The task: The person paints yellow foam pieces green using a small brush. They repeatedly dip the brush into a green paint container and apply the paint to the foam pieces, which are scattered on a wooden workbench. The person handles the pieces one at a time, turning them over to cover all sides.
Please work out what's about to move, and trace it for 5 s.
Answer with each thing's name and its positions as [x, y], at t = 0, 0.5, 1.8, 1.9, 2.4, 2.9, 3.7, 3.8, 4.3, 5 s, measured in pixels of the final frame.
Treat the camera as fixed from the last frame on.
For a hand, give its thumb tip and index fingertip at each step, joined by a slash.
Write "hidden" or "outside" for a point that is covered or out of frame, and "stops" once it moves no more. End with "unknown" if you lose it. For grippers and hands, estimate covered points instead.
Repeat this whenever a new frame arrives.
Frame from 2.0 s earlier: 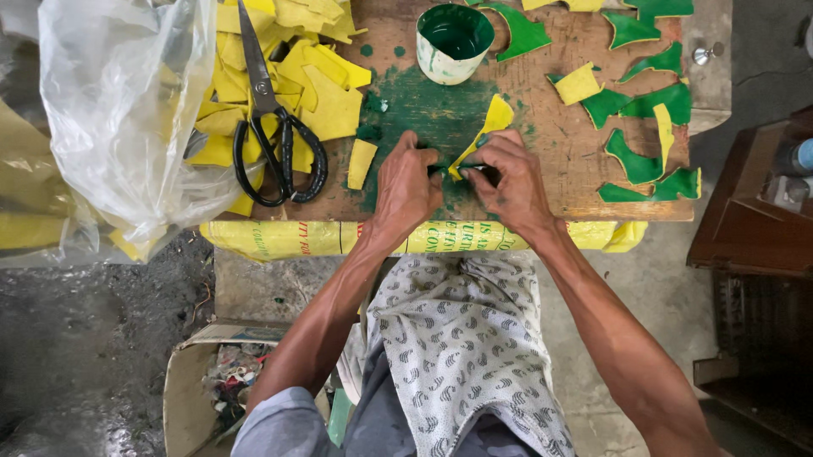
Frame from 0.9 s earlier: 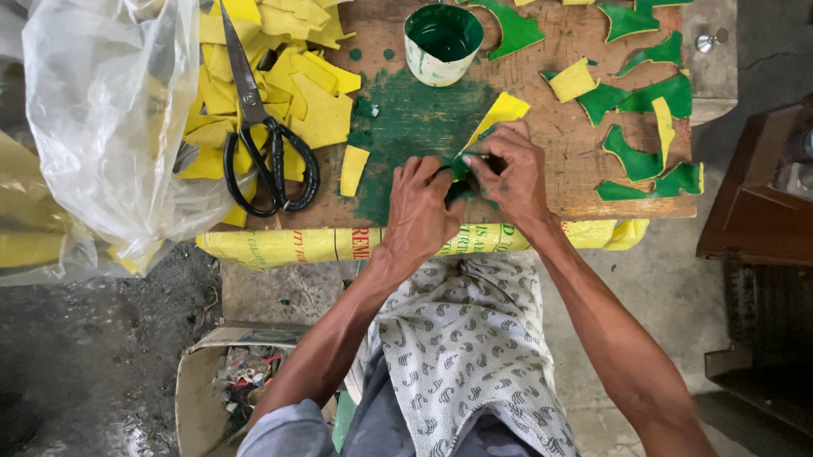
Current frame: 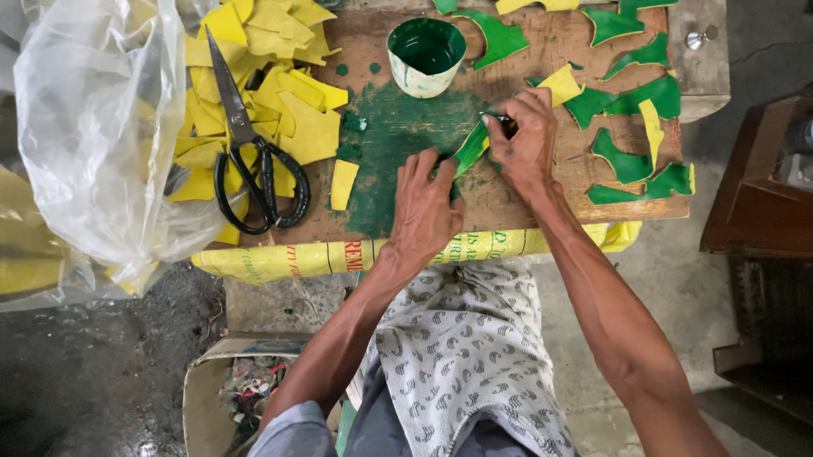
long curved yellow foam piece: [471, 147] [478, 140] [480, 135] [480, 140] [480, 139] [479, 138] [482, 133] [484, 130] [474, 136] [468, 143]
small green-stained paint applicator: [497, 119] [495, 118] [490, 141] [506, 131] [508, 116] [506, 128] [516, 91] [536, 87] [481, 141] [455, 185]
left hand: [453, 204]/[450, 165] [469, 174]/[468, 138] [475, 172]/[467, 137] [474, 171]/[466, 138] [473, 169]/[465, 137] [478, 172]/[468, 138] [477, 174]/[467, 143] [477, 172]/[466, 141] [447, 184]/[443, 171] [425, 190]/[413, 193]
right hand: [489, 120]/[494, 115] [487, 121]/[495, 114] [490, 142]/[493, 135] [497, 135]/[500, 129] [503, 119]/[507, 111] [502, 134]/[506, 125] [514, 102]/[513, 98] [527, 102]/[533, 94] [475, 143]/[478, 139] [452, 188]/[451, 178]

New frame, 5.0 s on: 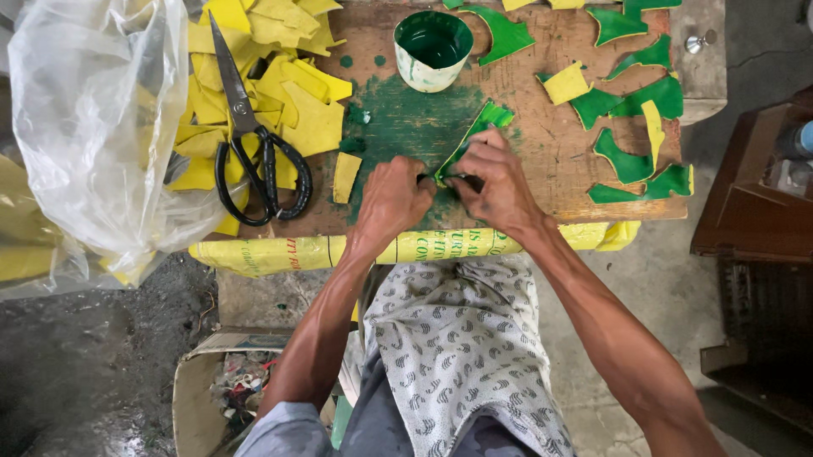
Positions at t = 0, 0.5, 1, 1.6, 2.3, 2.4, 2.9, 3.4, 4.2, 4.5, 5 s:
small green-stained paint applicator: [457, 178] [455, 171] [453, 170] [485, 121] [466, 149] [464, 151] [456, 163] [492, 123] [480, 129] [486, 133] [511, 105]
left hand: [427, 183]/[415, 185] [424, 181]/[414, 183] [423, 182]/[413, 184] [434, 185]/[418, 183] [420, 174]/[413, 160] [417, 176]/[415, 159] [415, 181]/[411, 166] [426, 190]/[421, 170] [452, 179]/[446, 143] [445, 190]/[444, 150] [449, 190]/[449, 169]
right hand: [455, 181]/[453, 171] [446, 177]/[451, 167] [444, 169]/[449, 164] [481, 124]/[487, 119] [460, 152]/[465, 144] [459, 153]/[465, 146] [447, 172]/[451, 163] [489, 124]/[495, 119] [474, 137]/[480, 127] [479, 141]/[482, 131] [500, 117]/[506, 110]

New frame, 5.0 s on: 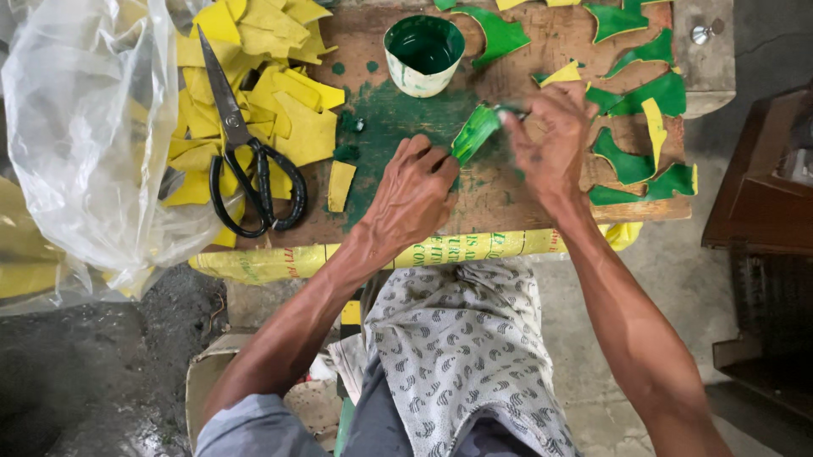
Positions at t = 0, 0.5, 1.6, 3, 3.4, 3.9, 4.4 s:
long curved yellow foam piece: [473, 136] [469, 141] [482, 168] [473, 145] [471, 156] [473, 152] [465, 151]
small green-stained paint applicator: [509, 112] [496, 120] [518, 164] [468, 174] [510, 115] [535, 141] [536, 153]
left hand: [448, 199]/[447, 178] [443, 201]/[443, 183] [482, 225]/[449, 169] [460, 208]/[440, 154] [458, 212]/[438, 157] [456, 211]/[447, 150] [450, 211]/[441, 148]
right hand: [499, 124]/[504, 117] [485, 124]/[492, 117] [521, 165]/[523, 161] [469, 177]/[463, 164] [504, 122]/[508, 115] [536, 142]/[537, 130] [543, 156]/[539, 136]

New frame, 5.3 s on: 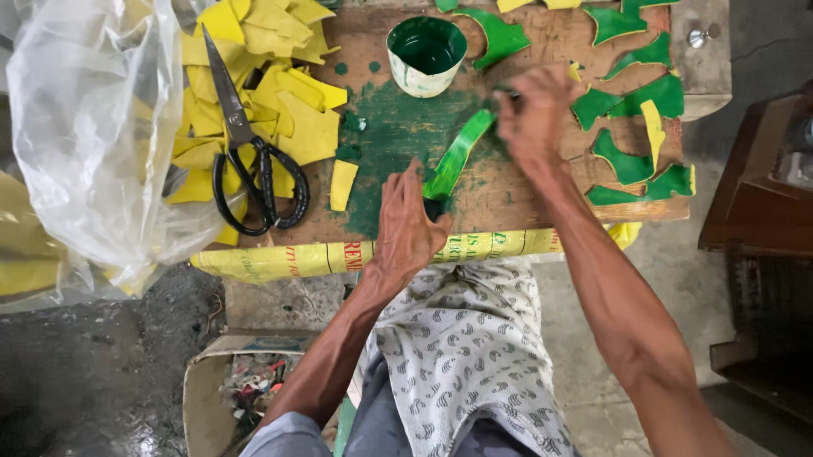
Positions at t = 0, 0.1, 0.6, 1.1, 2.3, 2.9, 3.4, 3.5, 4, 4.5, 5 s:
long curved yellow foam piece: [457, 155] [442, 165] [456, 192] [465, 185] [446, 142] [460, 119] outside outside outside [383, 14] [383, 14]
small green-stained paint applicator: [504, 95] [522, 95] [551, 150] [544, 161] [455, 146] [524, 139] [534, 152] [534, 152] [537, 150] [526, 159] [486, 171]
left hand: [441, 217]/[415, 159] [444, 211]/[417, 154] [413, 205]/[457, 148] [422, 210]/[456, 192] [416, 191]/[415, 170] [427, 177]/[423, 151] [386, 37]/[382, 9] [379, 48]/[378, 22] [379, 54]/[378, 25] [400, 149]/[398, 149] [472, 175]/[466, 150]
right hand: [496, 98]/[505, 93] [514, 99]/[521, 93] [549, 151]/[559, 145] [542, 166]/[550, 159] [446, 149]/[451, 142] [524, 139]/[535, 141] [530, 153]/[535, 146] [529, 153]/[534, 146] [535, 149]/[535, 147] [531, 160]/[532, 151] [498, 171]/[498, 158]

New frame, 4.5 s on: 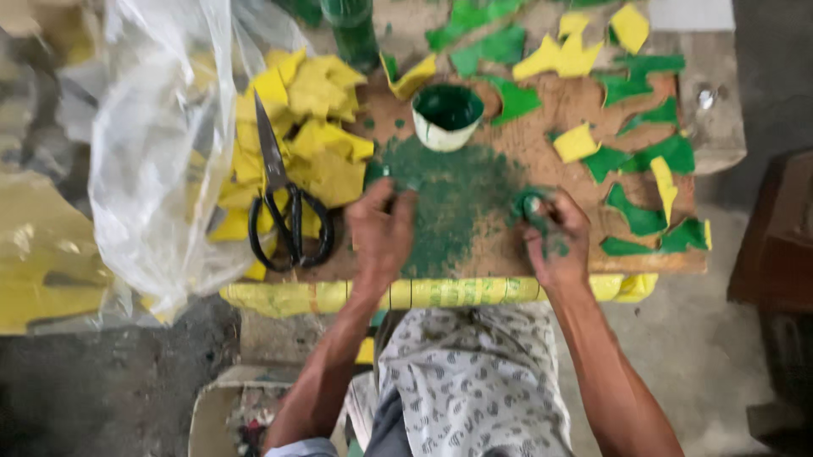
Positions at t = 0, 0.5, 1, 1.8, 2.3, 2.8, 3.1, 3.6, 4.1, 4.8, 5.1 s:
wide notched yellow foam piece: [335, 176] [335, 176] [335, 176] [312, 149] [477, 215] [478, 205] stops
small green-stained paint applicator: [526, 204] [486, 215] [513, 204] [512, 207] [530, 203] [498, 226] [491, 216] [491, 222] [505, 206] [487, 217] [484, 219]
left hand: [408, 193]/[406, 193] [473, 218]/[466, 195] [405, 236]/[385, 206] [318, 187]/[315, 169] [453, 204]/[461, 192] [457, 254]/[454, 228] [462, 251]/[445, 225] [454, 245]/[442, 226] [463, 217]/[466, 190] [448, 217]/[462, 192] [451, 220]/[457, 192]
right hand: [531, 205]/[531, 197] [498, 214]/[498, 203] [515, 205]/[515, 197] [512, 207]/[513, 201] [532, 203]/[531, 200] [493, 228]/[497, 222] [484, 222]/[485, 217] [490, 218]/[493, 215] [506, 209]/[508, 204] [495, 214]/[496, 208] [498, 212]/[496, 212]

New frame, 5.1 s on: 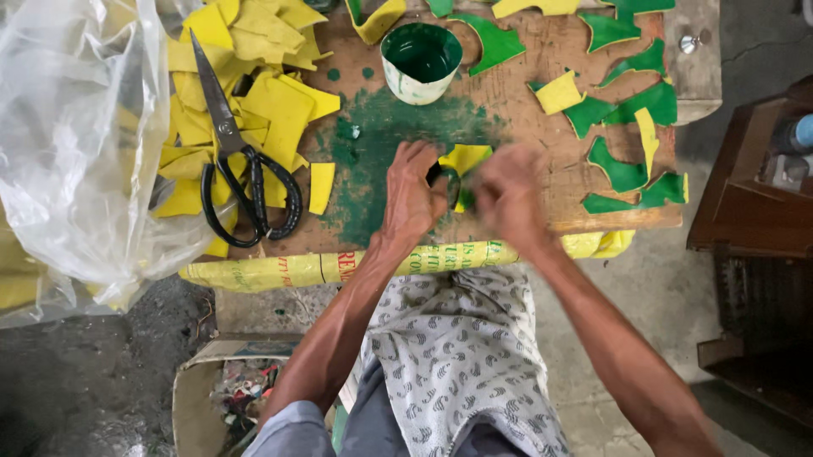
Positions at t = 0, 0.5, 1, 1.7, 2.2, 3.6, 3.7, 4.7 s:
wide notched yellow foam piece: [465, 168] [466, 178] [466, 178] [458, 187] [452, 193] [448, 195] [446, 190] [452, 161]
small green-stained paint applicator: [473, 184] [488, 158] [486, 151] [520, 148] [465, 167] [457, 166] [456, 158] [470, 179]
left hand: [437, 187]/[443, 156] [431, 190]/[442, 152] [437, 190]/[427, 134] [432, 209]/[430, 165] [410, 216]/[425, 187] [412, 219]/[411, 202] [411, 220]/[411, 201] [423, 179]/[429, 145]
right hand: [487, 176]/[486, 176] [480, 159]/[491, 159] [473, 157]/[478, 153] [514, 153]/[521, 148] [464, 167]/[467, 164] [458, 165]/[460, 159] [460, 163]/[459, 157] [466, 191]/[468, 185]

